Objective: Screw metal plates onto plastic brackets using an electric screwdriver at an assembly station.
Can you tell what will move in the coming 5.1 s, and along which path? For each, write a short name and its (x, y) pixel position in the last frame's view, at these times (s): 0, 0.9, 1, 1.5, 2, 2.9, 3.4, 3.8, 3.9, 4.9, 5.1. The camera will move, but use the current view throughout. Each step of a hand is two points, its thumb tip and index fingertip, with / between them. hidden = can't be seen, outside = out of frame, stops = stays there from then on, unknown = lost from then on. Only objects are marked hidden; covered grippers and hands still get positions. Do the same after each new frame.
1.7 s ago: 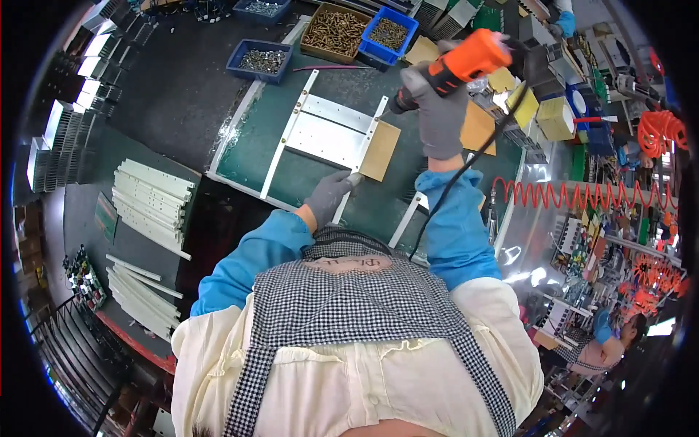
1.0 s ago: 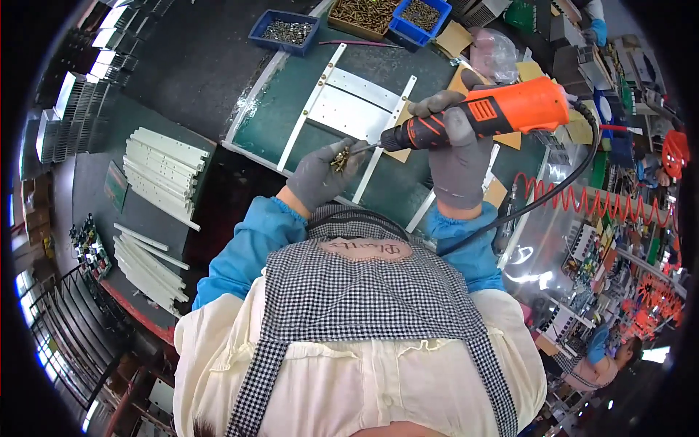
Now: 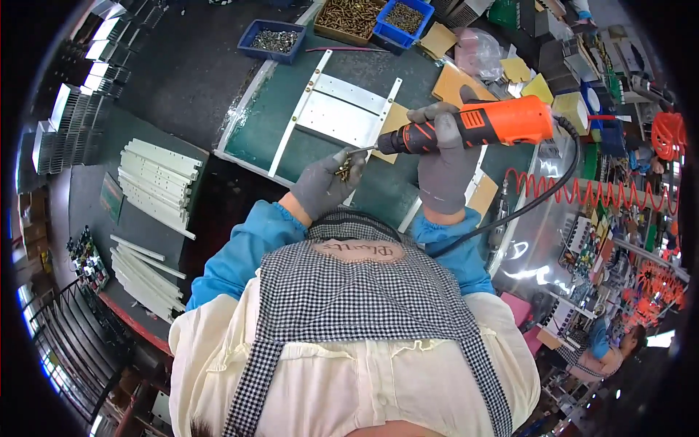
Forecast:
orange electric screwdriver: (467, 126) (457, 131) (460, 131) (450, 123) (455, 117) (499, 117) (476, 98) (422, 59) (436, 61) (495, 107) (515, 112)
handful of brass screws: (344, 169) hidden hidden hidden (325, 171) (334, 173) (339, 174) (326, 166) (332, 160) (329, 169) (334, 176)
left hand: (341, 154)/(359, 151) (353, 156)/(358, 153) (353, 156)/(357, 152) (356, 160)/(364, 155) (327, 153)/(337, 151) (351, 154)/(352, 145) (339, 159)/(350, 153) (332, 153)/(338, 150) (328, 145)/(337, 144) (330, 161)/(338, 159) (340, 176)/(344, 168)
right hand: (446, 117)/(464, 91) (406, 139)/(436, 93) (408, 135)/(441, 93) (392, 135)/(425, 89) (395, 144)/(428, 75) (476, 101)/(475, 88) (432, 93)/(445, 85) (393, 77)/(419, 59) (394, 74)/(422, 58) (459, 95)/(458, 95) (484, 91)/(490, 97)

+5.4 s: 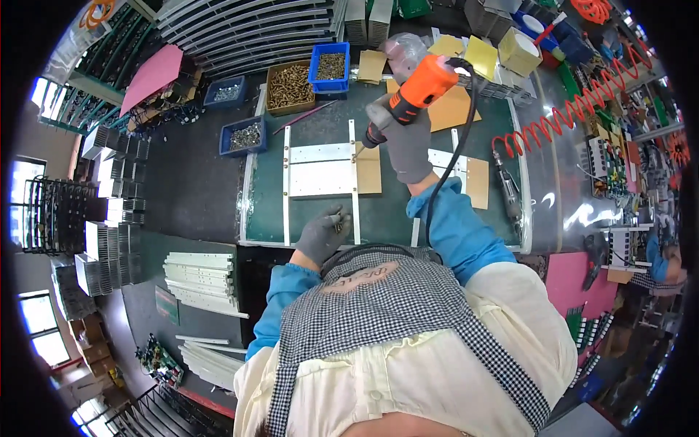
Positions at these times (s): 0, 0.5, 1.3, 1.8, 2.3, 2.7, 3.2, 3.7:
orange electric screwdriver: (407, 102) (352, 105) (420, 113) (523, 173) (570, 183) (592, 201) (599, 231) (600, 183)
white plastic bracket strip: (458, 172) (458, 172) (458, 172) (458, 172) (458, 172) (453, 186) (465, 193) (465, 193)
left hand: (340, 220)/(340, 215) (333, 217)/(339, 211) (336, 202)/(346, 200) (403, 203)/(410, 208) (409, 195)/(412, 194) (453, 203)/(445, 216) (466, 212)/(461, 217) (465, 209)/(466, 210)
right hand: (371, 108)/(382, 104) (326, 129)/(336, 111) (389, 132)/(392, 88) (513, 174)/(510, 145) (562, 173)/(558, 162) (590, 187)/(587, 179) (597, 216)/(600, 207) (591, 168)/(593, 160)

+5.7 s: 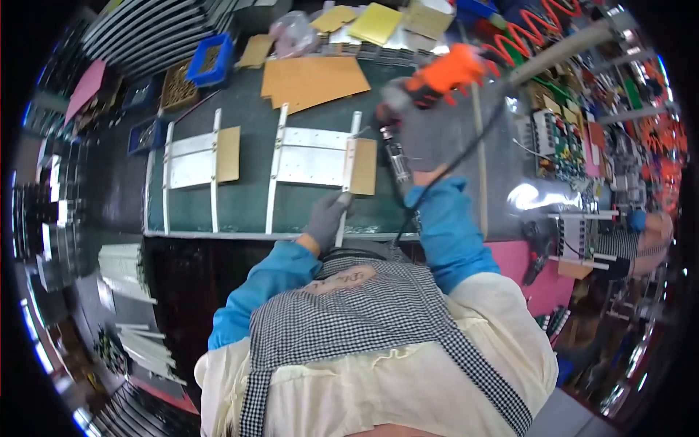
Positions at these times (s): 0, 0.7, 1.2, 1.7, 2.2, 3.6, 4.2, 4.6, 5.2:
orange electric screwdriver: (429, 86) (427, 86) (431, 91) (433, 92) (421, 91) (423, 103) (429, 105) (408, 99) (387, 95)
left hand: (346, 198)/(350, 198) (347, 192)/(355, 196) (344, 193)/(354, 196) (334, 183)/(353, 197) (336, 184)/(352, 195) (352, 195)/(366, 198) (347, 190)/(357, 202) (338, 188)/(353, 192) (341, 189)/(355, 194)
right hand: (377, 98)/(386, 85) (400, 84)/(418, 62) (407, 88)/(426, 63) (413, 86)/(423, 72) (387, 93)/(403, 74) (390, 105)/(415, 79) (405, 100)/(424, 79) (372, 104)/(384, 92) (359, 100)/(368, 92)

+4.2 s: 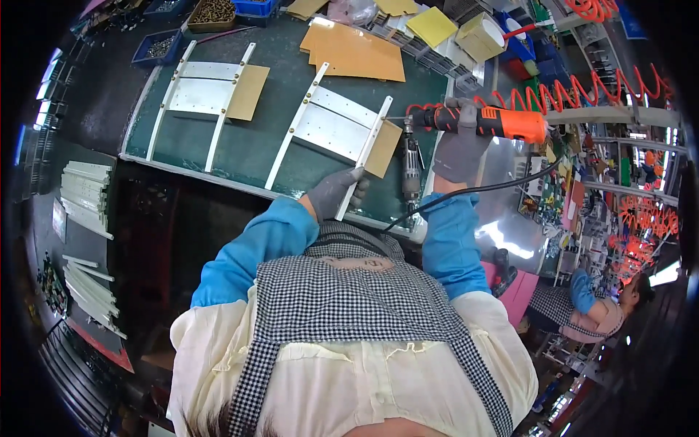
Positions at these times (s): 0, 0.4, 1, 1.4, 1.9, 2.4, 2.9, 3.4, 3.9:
orange electric screwdriver: (481, 120) (473, 108) (459, 97) (457, 69) (416, 49) (468, 133) (480, 152) (491, 149) (494, 158)
white plastic bracket strip: (366, 155) (365, 153) (366, 156) (355, 157) (332, 161) (346, 173) (348, 165) (350, 158) (351, 151)
left hand: (362, 167)/(366, 182) (352, 163)/(365, 171) (355, 164)/(365, 173) (346, 169)/(353, 182) (310, 176)/(315, 172) (332, 177)/(332, 170) (343, 182)/(344, 177) (349, 172)/(345, 165) (328, 171)/(328, 180)
right hand: (465, 107)/(481, 97) (442, 98)/(450, 93) (435, 89)/(440, 86) (416, 71)/(433, 67) (391, 74)/(424, 45) (451, 135)/(456, 102) (467, 151)/(468, 141) (478, 140)/(475, 144) (478, 150)/(490, 128)

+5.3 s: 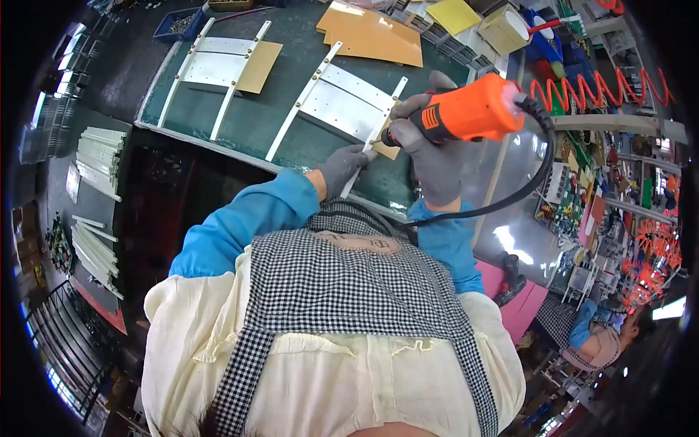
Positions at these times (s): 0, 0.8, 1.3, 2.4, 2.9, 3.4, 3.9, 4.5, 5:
orange electric screwdriver: (447, 117) (528, 138) (487, 135) (485, 89) (475, 91) (450, 65) (488, 106) (468, 126) (468, 128)
white plastic bracket strip: (375, 134) (375, 133) (375, 133) (376, 131) (382, 129) (389, 151) stops
left hand: (374, 152)/(378, 156) (332, 145)/(342, 138) (355, 162)/(361, 154) (360, 163)/(358, 170) (359, 163)/(356, 170) (333, 162)/(337, 157) (324, 145)/(333, 143) (333, 147)/(339, 154) (334, 152)/(337, 147)
right hand: (397, 125)/(432, 80) (494, 125)/(521, 89) (468, 125)/(477, 102) (449, 75)/(479, 63) (417, 95)/(446, 59) (408, 75)/(430, 62) (451, 97)/(471, 69) (447, 120)/(458, 97) (456, 114)/(454, 107)

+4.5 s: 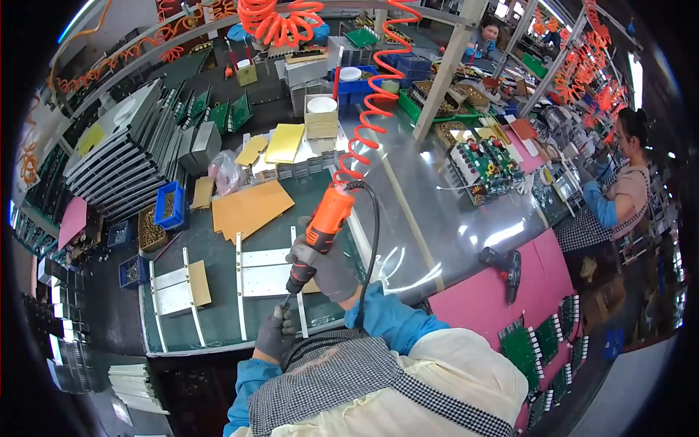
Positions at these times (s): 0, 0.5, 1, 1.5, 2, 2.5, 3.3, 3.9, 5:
orange electric screwdriver: (320, 236) (331, 230) (352, 199) (321, 211) (306, 194) (275, 199) (279, 194) (248, 212) (358, 315)
white plastic bracket strip: (300, 295) (300, 295) (300, 295) (291, 283) (301, 283) (301, 290) stops
left hand: (278, 306)/(287, 308) (282, 309)/(284, 304) (290, 304)/(296, 304) (308, 301)/(314, 308) (305, 308)/(308, 305) (291, 319)/(297, 304) (291, 314)/(293, 302) (285, 313)/(284, 300) (279, 331)/(284, 314)
right hand: (299, 250)/(303, 223) (312, 233)/(314, 225) (329, 194)/(332, 192) (290, 224)/(304, 197) (274, 228)/(282, 216) (267, 234)/(278, 196) (267, 227)/(284, 195) (246, 246)/(256, 207) (357, 314)/(346, 305)

